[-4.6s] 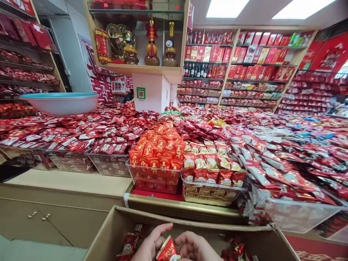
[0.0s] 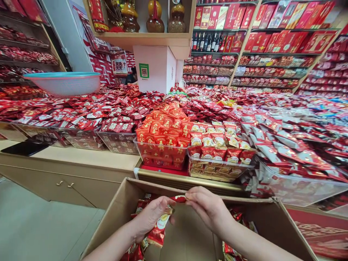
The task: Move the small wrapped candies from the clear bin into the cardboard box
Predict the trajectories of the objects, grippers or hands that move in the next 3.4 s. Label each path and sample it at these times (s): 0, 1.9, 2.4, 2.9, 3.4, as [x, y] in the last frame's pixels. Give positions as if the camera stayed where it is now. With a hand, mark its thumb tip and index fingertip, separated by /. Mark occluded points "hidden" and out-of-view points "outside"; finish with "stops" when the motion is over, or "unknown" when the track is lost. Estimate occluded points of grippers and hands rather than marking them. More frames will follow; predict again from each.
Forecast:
red and gold wrapped candy: [178, 199] [204, 126] hidden hidden hidden
red and gold wrapped candy: [159, 228] hidden hidden hidden [180, 210]
right hand: [188, 204]/[183, 203] [207, 126]/[205, 126] [182, 217]/[180, 216] unknown

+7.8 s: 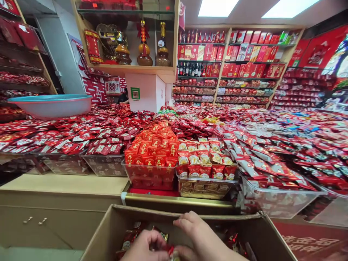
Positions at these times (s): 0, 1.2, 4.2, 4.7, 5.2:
red and gold wrapped candy: [173, 254] [166, 252] [205, 139] hidden hidden
right hand: [176, 250]/[171, 224] [163, 253]/[163, 253] [214, 144]/[207, 143] unknown

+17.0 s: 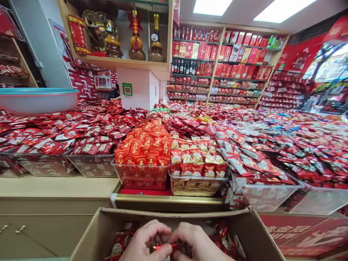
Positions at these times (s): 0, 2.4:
left hand: [171, 246]/[171, 235] [128, 199]/[131, 195]

